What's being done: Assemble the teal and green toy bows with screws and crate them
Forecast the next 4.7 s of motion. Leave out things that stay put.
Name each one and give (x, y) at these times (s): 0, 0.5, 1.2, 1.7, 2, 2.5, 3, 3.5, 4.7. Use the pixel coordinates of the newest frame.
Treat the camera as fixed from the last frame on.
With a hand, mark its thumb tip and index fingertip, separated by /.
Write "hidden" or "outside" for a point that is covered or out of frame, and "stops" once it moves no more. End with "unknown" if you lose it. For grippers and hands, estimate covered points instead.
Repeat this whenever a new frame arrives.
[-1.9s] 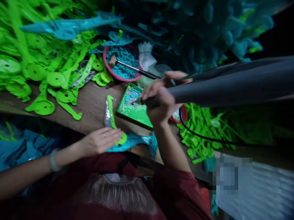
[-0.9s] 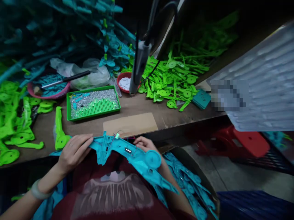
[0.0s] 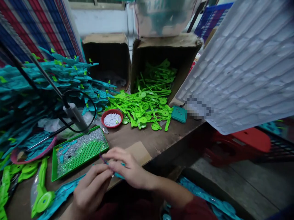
teal toy bow body: (73, 186) (96, 175) stops
green bow limb shell: hidden hidden (151, 133) outside outside outside (102, 194) (95, 175) (97, 182)
left hand: (105, 174)/(115, 169) (138, 156)/(137, 143) (155, 129)/(153, 127) outside outside outside (112, 191)/(106, 210) (97, 180)/(101, 191) (98, 184)/(100, 198)
right hand: (110, 164)/(101, 153) (133, 155)/(129, 156) (141, 158)/(138, 160) (109, 197)/(111, 204) (100, 205)/(102, 211) (103, 205)/(103, 213) (110, 185)/(105, 178) (112, 181)/(116, 186) (106, 185)/(108, 184)

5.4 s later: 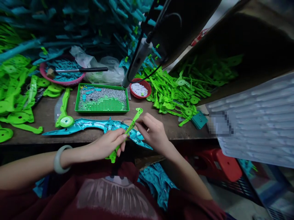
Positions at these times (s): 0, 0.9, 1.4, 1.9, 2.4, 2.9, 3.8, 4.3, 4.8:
teal toy bow body: (108, 125) (108, 125) (108, 125) (108, 125) (108, 125) (108, 125) (108, 125) (108, 125) (116, 124)
green bow limb shell: (126, 131) (126, 132) (126, 130) (127, 134) (127, 135) (128, 133) (159, 128) (184, 106) (159, 127)
left hand: (129, 135)/(124, 146) (130, 134)/(127, 142) (128, 133)/(123, 143) (129, 137)/(124, 149) (128, 138)/(124, 148) (128, 137)/(125, 147) (140, 127)/(141, 128) (168, 144)/(163, 118) (139, 138)/(139, 138)
right hand: (137, 122)/(136, 126) (134, 125)/(136, 126) (133, 129)/(131, 129) (138, 132)/(137, 126) (134, 134)/(131, 134) (133, 135)/(128, 133) (159, 130)/(159, 128) (211, 106)/(204, 108) (169, 117)/(171, 120)

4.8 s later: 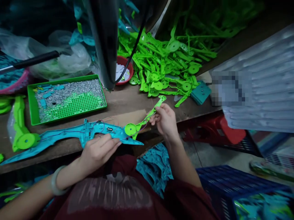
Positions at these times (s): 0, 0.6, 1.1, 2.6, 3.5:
teal toy bow body: (87, 131) (80, 133) (83, 134) (78, 136) (77, 134)
green bow limb shell: (145, 119) (135, 122) (138, 122) (133, 119) (132, 117)
left hand: (118, 143)/(118, 142) (108, 139)/(110, 139) (115, 142)/(115, 142) (112, 142)/(107, 150) (107, 134)/(105, 137)
right hand: (155, 105)/(159, 107) (139, 109)/(143, 110) (139, 109)/(144, 110) (126, 128)/(125, 131) (118, 136)/(116, 135)

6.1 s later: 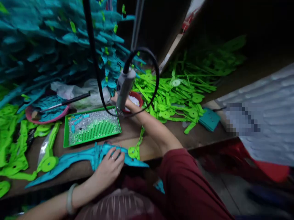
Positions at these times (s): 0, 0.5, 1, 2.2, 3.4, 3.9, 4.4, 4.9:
teal toy bow body: (96, 155) (97, 155) (97, 155) (97, 158) (97, 159) (97, 160) (97, 161) (96, 156)
clear plastic blade insert: hidden hidden hidden (181, 149) (142, 142) (142, 139) (141, 139) (144, 137)
left hand: (121, 164)/(125, 159) (130, 168)/(127, 161) (143, 157)/(140, 145) (145, 172)/(142, 154) (135, 167)/(139, 157) (136, 167)/(138, 157) (136, 166)/(140, 155) (144, 165)/(142, 158)

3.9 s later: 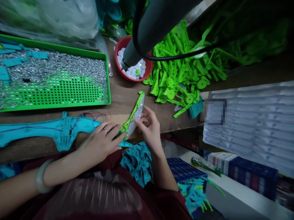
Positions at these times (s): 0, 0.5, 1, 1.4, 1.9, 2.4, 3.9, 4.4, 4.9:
teal toy bow body: (65, 131) (66, 133) (64, 128) (66, 126) (59, 134) (59, 134) (61, 133) (62, 137) (61, 137)
green bow limb shell: (131, 117) (129, 116) (137, 114) (143, 118) (155, 135) (155, 135) hidden hidden hidden
clear plastic blade insert: (136, 116) (134, 116) (140, 114) (140, 114) (140, 114) (140, 114) (138, 120) (145, 127) (147, 125)
green bow limb cover: hidden hidden hidden (213, 56) (174, 154) (130, 118) (129, 120) (135, 121) (137, 119)
left hand: (120, 144)/(125, 134) (120, 142)/(127, 132) (130, 143)/(129, 136) (132, 148)/(130, 136) (140, 163)/(142, 138) (126, 133)/(126, 120) (121, 145)/(121, 134) (126, 139)/(127, 125) (138, 130)/(137, 123)
right hand: (135, 119)/(143, 106) (134, 119)/(141, 107) (215, 87)/(206, 86) (201, 66)/(201, 60) (248, 149)/(228, 144) (119, 160)/(114, 143) (135, 125)/(138, 112) (147, 112)/(143, 112) (147, 113)/(142, 111)

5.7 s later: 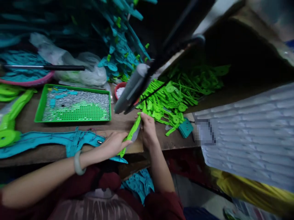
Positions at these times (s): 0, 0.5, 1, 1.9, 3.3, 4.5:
grey electric screwdriver: (132, 89) (122, 60) (107, 80) (160, 96) (109, 96) (156, 113)
teal toy bow body: (75, 141) (75, 143) (78, 143) (68, 147) (76, 145) (70, 143)
clear plastic blade insert: (136, 132) (113, 136) (114, 133) (116, 130) hidden (115, 126)
green bow limb cover: (132, 133) (120, 140) (115, 140) (121, 134) (119, 143) (121, 131)
left hand: (132, 141)/(130, 140) (93, 119)/(96, 112) (98, 160)/(106, 149) (104, 162)/(115, 148) (110, 154)/(117, 145) (106, 153)/(116, 145)
right hand: (144, 113)/(140, 119) (100, 82)/(102, 75) (83, 87)/(89, 81) (137, 94)/(142, 90) (84, 102)/(90, 96) (139, 115)/(141, 107)

